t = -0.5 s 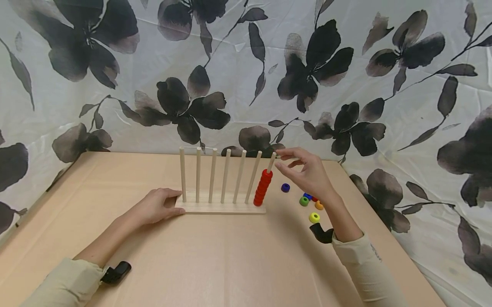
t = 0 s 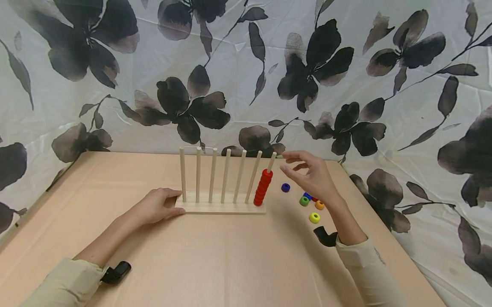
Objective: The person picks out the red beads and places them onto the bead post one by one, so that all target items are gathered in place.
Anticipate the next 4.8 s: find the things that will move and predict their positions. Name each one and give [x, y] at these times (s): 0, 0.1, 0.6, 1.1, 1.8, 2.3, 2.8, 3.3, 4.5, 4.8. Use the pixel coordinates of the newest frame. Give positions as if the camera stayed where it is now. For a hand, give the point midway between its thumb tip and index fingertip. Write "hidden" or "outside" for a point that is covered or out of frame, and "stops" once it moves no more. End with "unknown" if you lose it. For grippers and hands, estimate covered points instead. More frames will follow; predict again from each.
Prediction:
red bead: [315, 199] [315, 199] [315, 199] [315, 199] [315, 199] [315, 199] [315, 199] [315, 195] [314, 188] [312, 184]
right hand: [282, 163] [284, 164] [293, 172] [302, 179] [313, 187] [316, 190] [315, 194] [312, 196] [312, 188] [309, 184]

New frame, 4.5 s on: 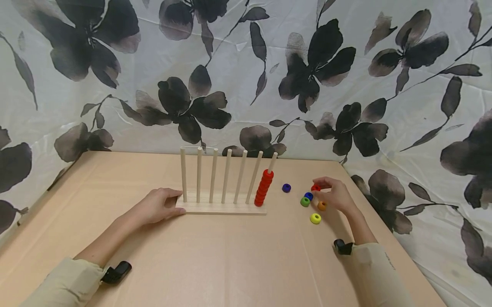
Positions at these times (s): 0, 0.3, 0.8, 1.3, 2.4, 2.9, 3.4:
red bead: [315, 188] [313, 184] [307, 178] [300, 176] [292, 159] [284, 153] [276, 153]
right hand: [314, 188] [310, 185] [304, 178] [297, 175] [290, 160] [282, 153] [275, 153]

